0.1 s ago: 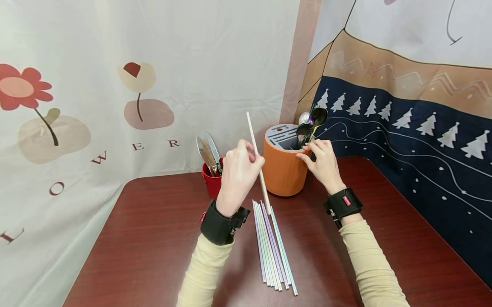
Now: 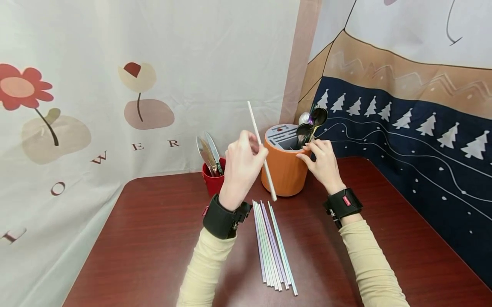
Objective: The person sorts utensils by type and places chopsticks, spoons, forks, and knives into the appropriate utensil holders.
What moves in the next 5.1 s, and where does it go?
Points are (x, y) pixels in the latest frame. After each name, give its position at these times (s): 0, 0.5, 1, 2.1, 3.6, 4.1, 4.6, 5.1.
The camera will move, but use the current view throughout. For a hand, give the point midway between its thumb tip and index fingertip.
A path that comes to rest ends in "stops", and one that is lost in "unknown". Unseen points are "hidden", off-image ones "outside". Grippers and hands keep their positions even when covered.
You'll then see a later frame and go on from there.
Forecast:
pale pink chopstick: (261, 149) (274, 115) (280, 126) (285, 136) stops
lavender chopstick: (259, 241) (259, 241) (259, 241) (259, 241) (259, 241) (259, 241) (256, 240) (255, 228)
left hand: (260, 144) (275, 115) (283, 127) (282, 147) (256, 229) (259, 229) (259, 228) (258, 217)

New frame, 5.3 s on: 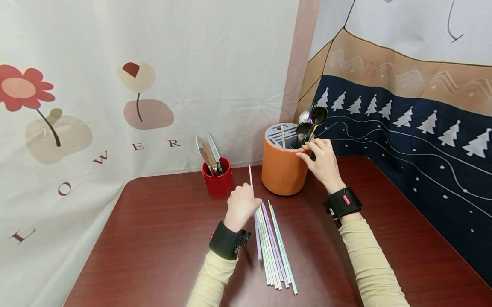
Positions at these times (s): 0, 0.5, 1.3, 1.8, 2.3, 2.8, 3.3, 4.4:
lavender chopstick: (254, 211) (263, 163) (271, 130) (280, 126) (277, 133) stops
left hand: (256, 200) (263, 161) (274, 130) (282, 129) (284, 139) (279, 145) (270, 167) (258, 227)

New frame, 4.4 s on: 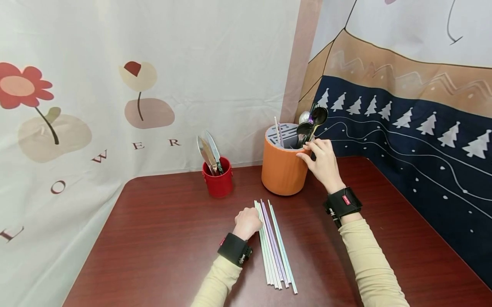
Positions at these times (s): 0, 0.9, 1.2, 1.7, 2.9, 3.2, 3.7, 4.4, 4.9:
pale green chopstick: (261, 242) (259, 241) (256, 231) (257, 202) (271, 124) (273, 124) (278, 130) stops
left hand: (258, 226) (260, 225) (259, 218) (256, 189) (272, 123) (276, 125) (281, 133) (279, 143) (273, 163)

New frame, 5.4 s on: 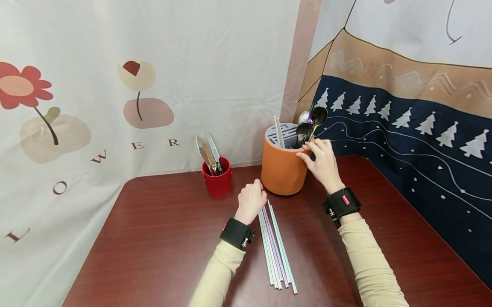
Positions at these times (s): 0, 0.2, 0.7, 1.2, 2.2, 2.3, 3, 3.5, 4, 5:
pale green chopstick: (264, 243) (264, 243) (264, 243) (263, 243) (263, 203) (265, 193) (270, 139) (271, 132) (275, 129) (301, 139)
left hand: (263, 192) (260, 204) (261, 224) (263, 224) (261, 189) (263, 180) (269, 138) (271, 131) (277, 129) (276, 149)

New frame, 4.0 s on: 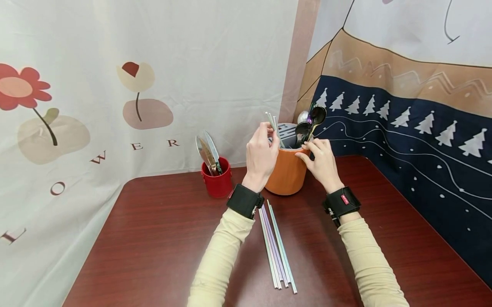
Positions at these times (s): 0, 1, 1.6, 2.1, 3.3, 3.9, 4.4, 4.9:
pale green chopstick: (274, 130) (300, 139) stops
pale green chopstick: (268, 245) (268, 245) (268, 245) (268, 245) (263, 243) (261, 220) (265, 185) (271, 144)
left hand: (276, 129) (275, 149) (266, 183) (260, 212) (263, 221) (258, 198) (262, 170) (268, 137)

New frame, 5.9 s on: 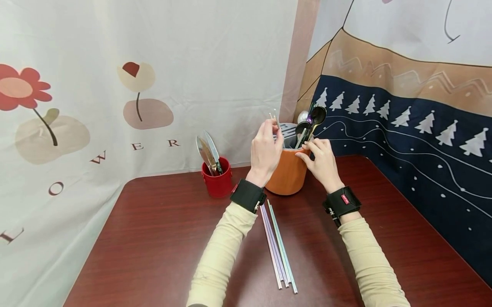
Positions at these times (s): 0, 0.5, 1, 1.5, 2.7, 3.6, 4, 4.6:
pale green chopstick: (279, 129) (304, 137) stops
pink chopstick: (270, 245) (270, 245) (270, 245) (270, 245) (269, 243) (263, 212) (270, 178) (278, 137)
left hand: (280, 126) (282, 136) (277, 157) (266, 191) (266, 216) (260, 187) (268, 163) (275, 128)

